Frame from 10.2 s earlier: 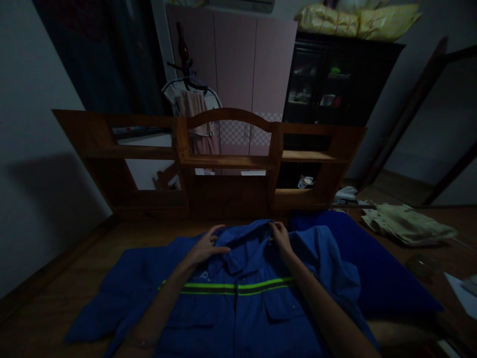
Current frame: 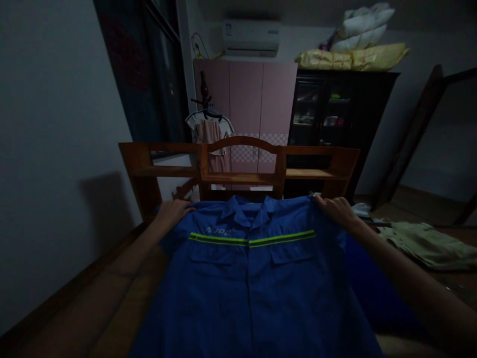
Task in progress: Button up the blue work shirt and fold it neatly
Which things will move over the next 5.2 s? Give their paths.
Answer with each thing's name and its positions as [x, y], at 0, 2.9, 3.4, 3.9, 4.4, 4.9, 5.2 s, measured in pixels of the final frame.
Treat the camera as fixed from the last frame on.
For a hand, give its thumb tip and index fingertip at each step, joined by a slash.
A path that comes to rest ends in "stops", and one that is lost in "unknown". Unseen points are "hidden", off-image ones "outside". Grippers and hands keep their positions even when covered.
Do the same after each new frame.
blue work shirt with neon stripe: [249, 278] hidden hidden [240, 272] [239, 260] stops

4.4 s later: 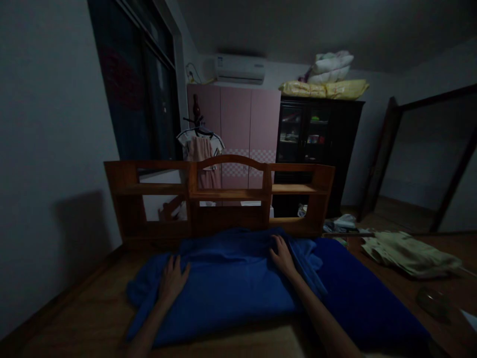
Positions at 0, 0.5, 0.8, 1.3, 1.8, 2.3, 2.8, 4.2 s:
left hand: [187, 263]/[178, 256] [199, 244]/[199, 235] [195, 250]/[198, 241] [194, 236]/[189, 230] [238, 271]/[238, 255] [221, 258]/[216, 243] [224, 259]/[221, 243] [233, 268]/[237, 256]
right hand: [273, 250]/[273, 238] [277, 236]/[267, 224] [276, 243]/[267, 238] [269, 231]/[274, 226] [265, 258]/[259, 247] [261, 252]/[259, 238] [256, 257]/[258, 243] unknown

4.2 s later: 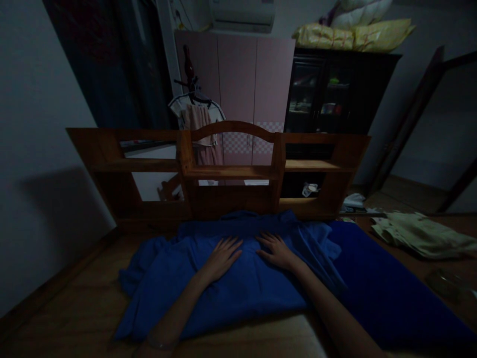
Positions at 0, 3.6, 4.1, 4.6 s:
blue work shirt with neon stripe: [235, 276] outside [148, 352] outside

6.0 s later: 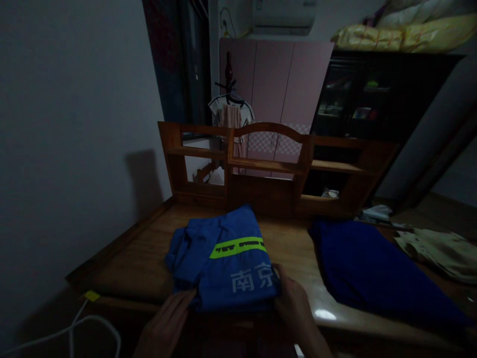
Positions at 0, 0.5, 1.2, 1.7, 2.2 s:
blue work shirt with neon stripe: [226, 261] [349, 331] outside [389, 266] [397, 267]
left hand: [179, 318]/[194, 298] [204, 279]/[206, 235] [374, 183]/[380, 172] [353, 293]/[360, 289] [394, 279]/[388, 264]
right hand: [281, 294]/[272, 268] outside outside outside [465, 270]/[448, 251]

